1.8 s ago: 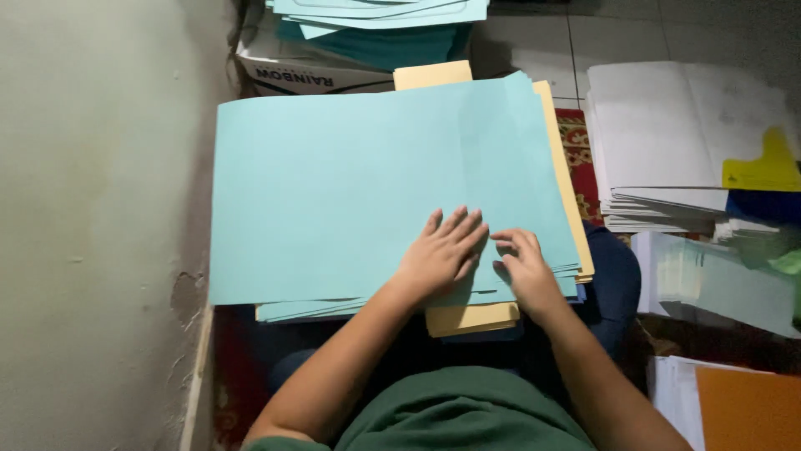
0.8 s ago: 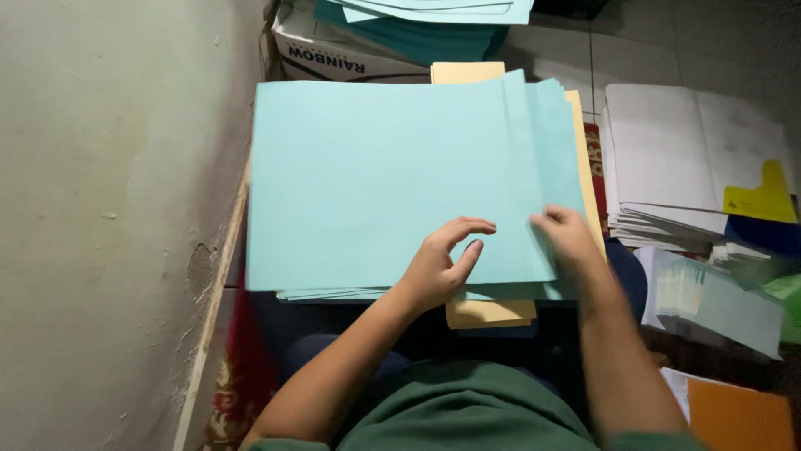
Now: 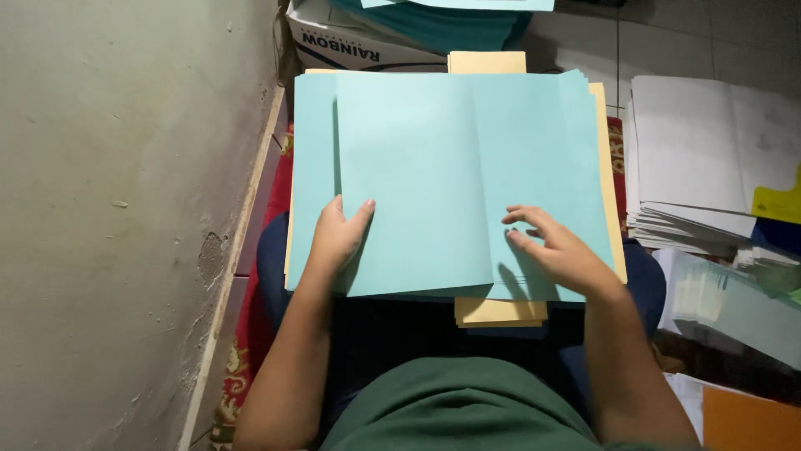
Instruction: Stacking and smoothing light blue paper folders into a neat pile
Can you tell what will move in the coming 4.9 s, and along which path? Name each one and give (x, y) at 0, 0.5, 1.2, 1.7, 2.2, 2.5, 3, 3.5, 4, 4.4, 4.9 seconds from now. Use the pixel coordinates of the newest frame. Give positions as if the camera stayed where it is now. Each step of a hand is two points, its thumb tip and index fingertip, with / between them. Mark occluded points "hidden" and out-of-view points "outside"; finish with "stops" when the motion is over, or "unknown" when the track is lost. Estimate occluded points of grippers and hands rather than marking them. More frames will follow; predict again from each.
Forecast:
light blue paper folder: (419, 183) (447, 188) (447, 191) (441, 190) (451, 186) (446, 187) (452, 183) (445, 185) (446, 184) (442, 190) (437, 186)
left hand: (372, 201)/(363, 204) (390, 215)/(382, 219) (477, 152)/(469, 118) (467, 149)/(458, 113) (466, 149)/(448, 115) (465, 147)/(446, 114) (413, 91)/(387, 63) (423, 268)/(406, 232) (391, 121)/(367, 94) (397, 70)/(378, 36) (392, 106)/(373, 69)
right hand: (510, 240)/(501, 227) (493, 229)/(505, 195) (483, 201)/(494, 163) (469, 124)/(474, 88) (496, 254)/(506, 214) (478, 166)/(490, 130) (487, 159)/(495, 122) (488, 190)/(498, 153) (493, 195)/(501, 156) (470, 122)/(477, 83) (463, 110)/(468, 77)

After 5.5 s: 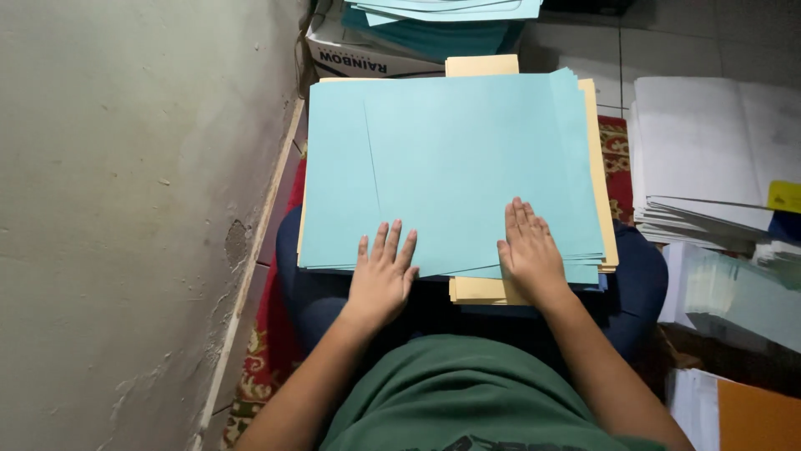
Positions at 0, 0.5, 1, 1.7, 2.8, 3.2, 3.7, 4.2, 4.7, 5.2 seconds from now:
light blue paper folder: (448, 173) (452, 177) (454, 177) (436, 175) (404, 158) (404, 191) (464, 174) (464, 69) outside outside
left hand: (418, 268)/(414, 233) (426, 127)/(405, 106) (435, 130)/(429, 106) (435, 277)/(432, 221) (403, 251)/(419, 201) (400, 219)/(392, 240) (415, 189)/(395, 186) (445, 149)/(430, 132) (440, 143)/(431, 114) (439, 144)/(428, 116)
right hand: (499, 243)/(508, 209) (489, 200)/(494, 166) (508, 195)/(514, 180) (492, 184)/(507, 184) (478, 237)/(449, 225) (523, 251)/(525, 230) (548, 253)/(555, 224) (541, 160)/(557, 132) (530, 67)/(526, 64) (564, 218)/(588, 194)

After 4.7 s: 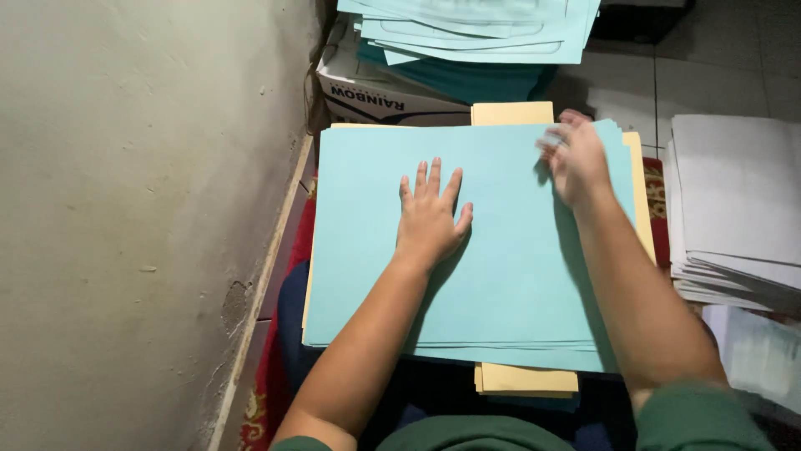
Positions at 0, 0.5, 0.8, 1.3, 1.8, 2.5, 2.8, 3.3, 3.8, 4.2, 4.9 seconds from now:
light blue paper folder: (466, 236) (466, 236) (477, 245) (494, 242) (473, 247) (460, 245) (454, 237) (452, 238) (456, 239) (451, 238) (461, 245)
left hand: (470, 207)/(460, 172) (468, 207)/(456, 173) (468, 209)/(457, 175) (476, 225)/(480, 188) (584, 272)/(597, 232) (585, 261)/(585, 216) (583, 256)/(583, 214) (579, 253)/(581, 213) (579, 255)/(583, 216) (563, 249)/(568, 210) (574, 263)/(596, 230)
right hand: (574, 122)/(568, 117) (607, 295)/(637, 272) (618, 295)/(630, 275) (630, 307)/(637, 295) (599, 323)/(594, 299) (591, 301)/(591, 262) (589, 243)/(589, 208) (588, 215)/(585, 181) (590, 288)/(591, 250) (576, 182)/(582, 149) (580, 323)/(591, 285)

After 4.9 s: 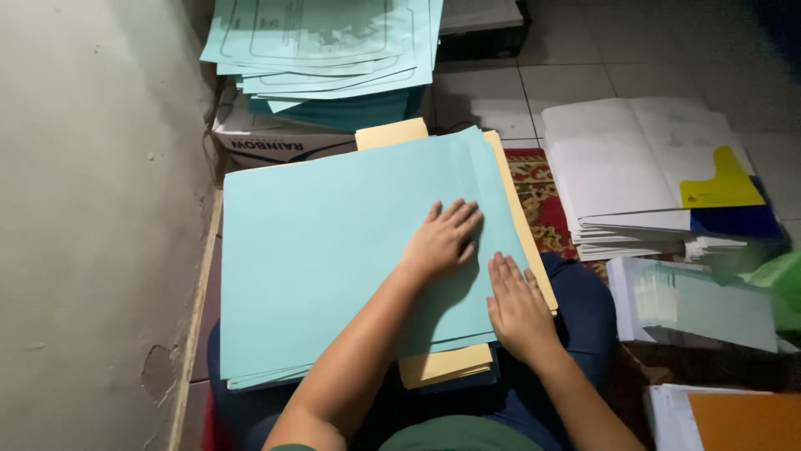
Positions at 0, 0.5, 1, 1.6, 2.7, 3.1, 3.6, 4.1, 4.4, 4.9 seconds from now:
light blue paper folder: (360, 253) (362, 255) (364, 250) (381, 248) (364, 261) (380, 254) (368, 254) stops
left hand: (472, 248)/(481, 214) (474, 197)/(471, 166) (463, 302)/(471, 269) (329, 286)/(354, 281) (388, 265)/(368, 226) (387, 224)/(376, 197) (380, 219)/(369, 191) (378, 219)/(366, 193) (377, 219)/(365, 193) (370, 199)/(349, 175)
right hand: (489, 299)/(489, 262) (489, 316)/(497, 275) (492, 280)/(500, 258) (499, 231)/(503, 212) (409, 295)/(413, 253) (401, 258)/(406, 220) (379, 195)/(382, 162) (413, 318)/(413, 272) (390, 234)/(397, 195) (380, 209)/(388, 174)

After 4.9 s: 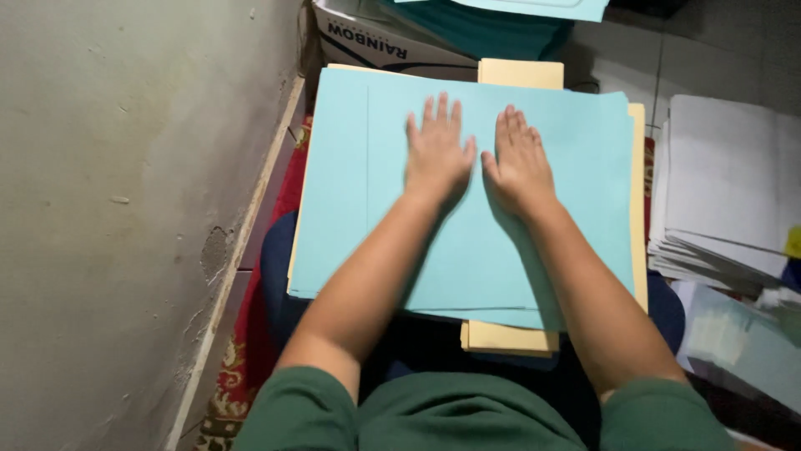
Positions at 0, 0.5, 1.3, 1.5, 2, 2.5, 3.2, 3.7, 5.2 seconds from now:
light blue paper folder: (448, 195) (468, 217) (456, 195) (452, 197) (463, 210) (460, 201) (457, 203) (514, 229) (529, 241)
left hand: (472, 140)/(458, 105) (431, 211)/(393, 171) (451, 113)/(420, 77) (445, 108)/(416, 74) (423, 201)/(400, 162) (389, 166)/(357, 134) (416, 110)/(380, 81) (420, 271)/(415, 227) (413, 320)/(420, 281)
right hand: (481, 155)/(501, 117) (492, 216)/(511, 175) (485, 128)/(497, 93) (480, 117)/(497, 82) (489, 202)/(506, 164) (499, 205)/(514, 167) (487, 117)/(511, 84) (498, 285)/(523, 249) (524, 250)/(527, 220)

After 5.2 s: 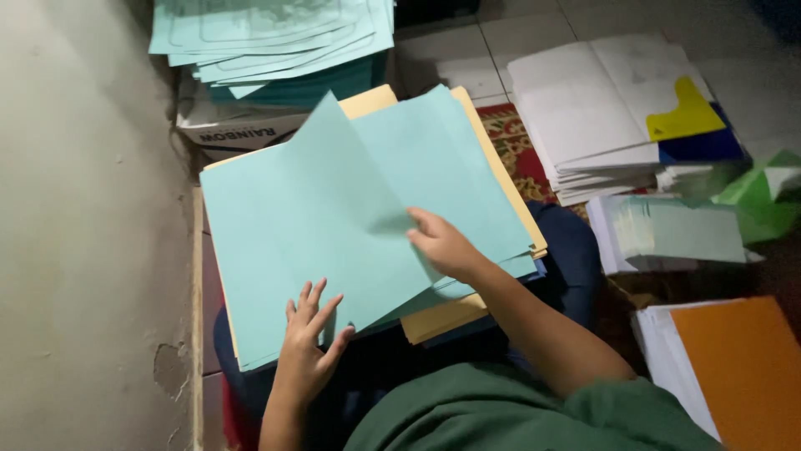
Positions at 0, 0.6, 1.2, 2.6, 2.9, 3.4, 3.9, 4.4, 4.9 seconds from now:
light blue paper folder: (350, 219) (323, 252) (333, 225) (275, 35) stops
light blue paper folder: (444, 163) (444, 163) (444, 163) (444, 163) (444, 163) (363, 199) (359, 204) (339, 216) (300, 226)
left hand: (351, 331)/(344, 297) (316, 285)/(333, 292) (350, 312)/(358, 295) (347, 198)/(334, 172) (345, 198)/(334, 175) (346, 193)/(334, 173) (311, 216)/(306, 196) (207, 283)/(204, 288) (406, 215)/(398, 185)
right hand: (408, 231)/(408, 207) (398, 289)/(367, 280) (467, 251)/(478, 209) (488, 201)/(501, 171) (484, 206)/(503, 175) (482, 205)/(501, 181) (500, 207)/(499, 185) (483, 214)/(481, 189) (436, 252)/(434, 228)

